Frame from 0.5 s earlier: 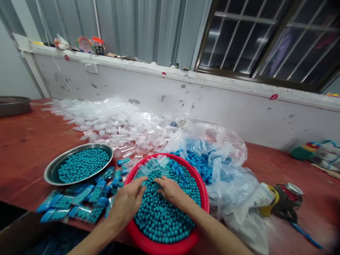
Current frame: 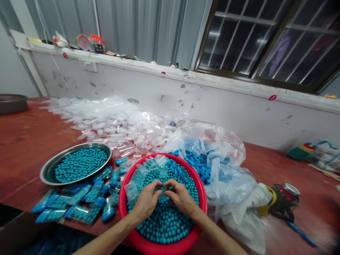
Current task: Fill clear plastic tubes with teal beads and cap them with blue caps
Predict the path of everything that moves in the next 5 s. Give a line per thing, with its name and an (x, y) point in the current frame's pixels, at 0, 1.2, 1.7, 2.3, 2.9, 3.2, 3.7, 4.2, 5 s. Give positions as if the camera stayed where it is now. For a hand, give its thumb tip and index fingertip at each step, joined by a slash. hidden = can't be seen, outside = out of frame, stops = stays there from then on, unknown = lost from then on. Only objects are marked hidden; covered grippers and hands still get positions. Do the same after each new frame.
clear plastic tube with teal beads: (163, 193) (166, 193) (165, 197) (163, 195) (164, 193) (164, 195) (163, 197) (163, 200) (165, 203)
blue cap: hidden (178, 185) (173, 193) (168, 188) (167, 183) (167, 184) (166, 187) (169, 190) (169, 194)
left hand: (162, 192)/(165, 186) (173, 191)/(171, 190) (169, 191)/(165, 193) (167, 187)/(164, 191) (170, 189)/(168, 186) (170, 191)/(167, 184) (169, 191)/(167, 183) (169, 195)/(169, 185) (172, 197)/(171, 189)
right hand: (167, 193)/(164, 190) (182, 185)/(182, 184) (178, 191)/(176, 194) (177, 193)/(169, 187) (171, 185)/(166, 183) (175, 191)/(168, 186) (176, 195)/(167, 193) (174, 194)/(169, 187) (175, 200)/(168, 199)

